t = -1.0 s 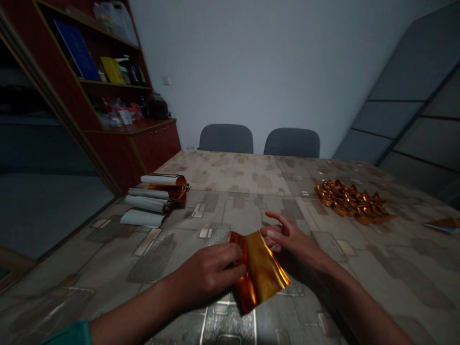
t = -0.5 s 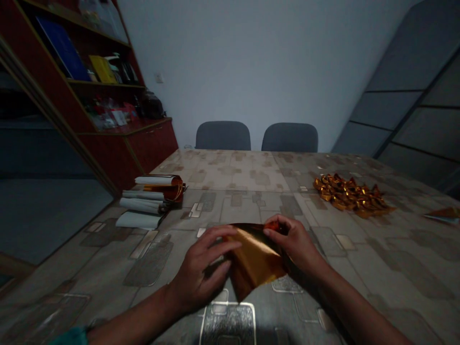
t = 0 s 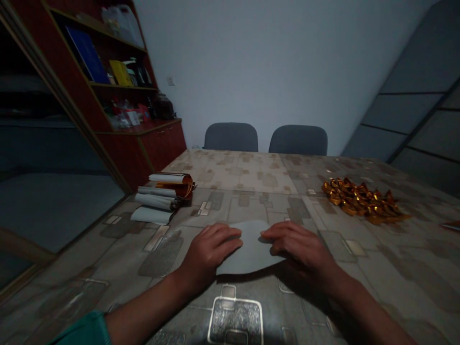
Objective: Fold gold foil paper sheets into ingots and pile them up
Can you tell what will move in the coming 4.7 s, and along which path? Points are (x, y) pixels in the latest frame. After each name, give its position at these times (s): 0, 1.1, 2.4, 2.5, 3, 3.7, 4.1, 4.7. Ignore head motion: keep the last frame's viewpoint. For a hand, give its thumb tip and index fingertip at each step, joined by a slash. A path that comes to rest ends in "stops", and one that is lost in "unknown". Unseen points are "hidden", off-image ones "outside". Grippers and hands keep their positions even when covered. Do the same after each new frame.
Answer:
gold foil paper sheet: (251, 247) (262, 266) (260, 262) (260, 262) (262, 262) stops
left hand: (234, 247)/(241, 245) (242, 274)/(243, 280) (257, 295)/(269, 280) (261, 321)/(273, 280) (260, 340)/(273, 276) (256, 342)/(272, 275) (255, 340)/(272, 275) (255, 333)/(273, 276)
right hand: (277, 255)/(274, 260) (288, 274)/(293, 290) (286, 267)/(283, 259) (287, 268)/(284, 259) (286, 256)/(285, 258) (283, 253)/(286, 259) (283, 252)/(288, 258) (278, 319)/(262, 277)

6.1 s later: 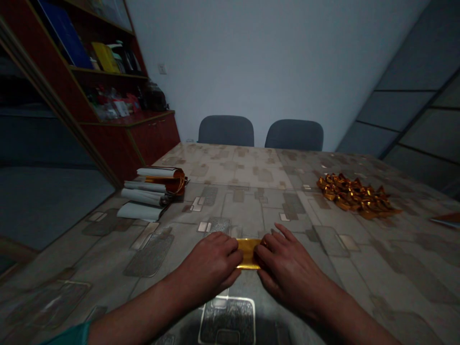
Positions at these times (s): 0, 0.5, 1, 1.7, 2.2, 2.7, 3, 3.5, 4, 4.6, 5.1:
gold foil paper sheet: (248, 253) (244, 246) (249, 241) (247, 260) (247, 262) (246, 266) (246, 267) (246, 268) (246, 268) (241, 269) (244, 277)
left hand: (239, 265)/(240, 264) (240, 258)/(243, 256) (224, 246)/(229, 247) (227, 268)/(235, 272) (237, 274)/(235, 275) (230, 266)/(228, 270) (231, 266)/(228, 269) (230, 261)/(228, 264) (228, 259)/(228, 263) (227, 259)/(225, 259) (237, 282)/(250, 274)
right hand: (262, 265)/(259, 263) (252, 256)/(251, 260) (277, 241)/(271, 244) (263, 268)/(257, 273) (250, 283)/(253, 291) (255, 266)/(258, 278) (252, 268)/(259, 279) (249, 264)/(260, 284) (253, 268)/(258, 281) (252, 268)/(251, 274) (247, 267)/(250, 271)

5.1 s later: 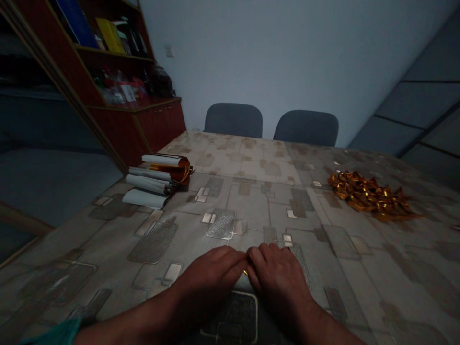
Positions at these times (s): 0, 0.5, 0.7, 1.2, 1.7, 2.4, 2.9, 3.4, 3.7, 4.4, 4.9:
gold foil paper sheet: (246, 270) (250, 265) (251, 266) (249, 262) (250, 264) (250, 264) (258, 253) (255, 254) (251, 253) (247, 253) (244, 264)
left hand: (239, 274)/(252, 268) (232, 324)/(256, 272) (232, 323)/(253, 276) (221, 296)/(241, 259) (234, 305)/(252, 274) (234, 305)/(261, 284) (233, 278)/(249, 259) (231, 258)/(242, 252) (233, 260)/(243, 251) (233, 283)/(247, 261) (238, 288)/(254, 265)
right hand: (249, 260)/(252, 264) (250, 272)/(252, 267) (253, 281)/(251, 267) (254, 283)/(250, 262) (255, 282)/(251, 266) (255, 254)/(256, 255) (266, 240)/(265, 248) (282, 251)/(264, 250) (264, 261)/(259, 266) (255, 280)/(242, 268) (250, 290)/(237, 291)

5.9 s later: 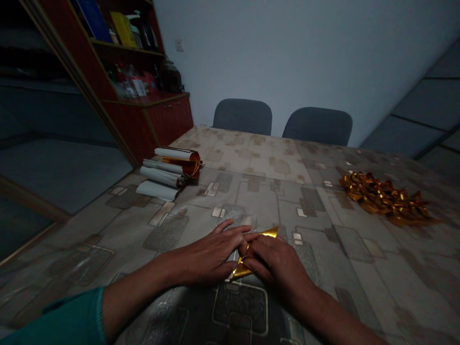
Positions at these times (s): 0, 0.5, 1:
right hand: (246, 260)/(248, 264) (243, 257)/(247, 258) (256, 262)/(256, 266)

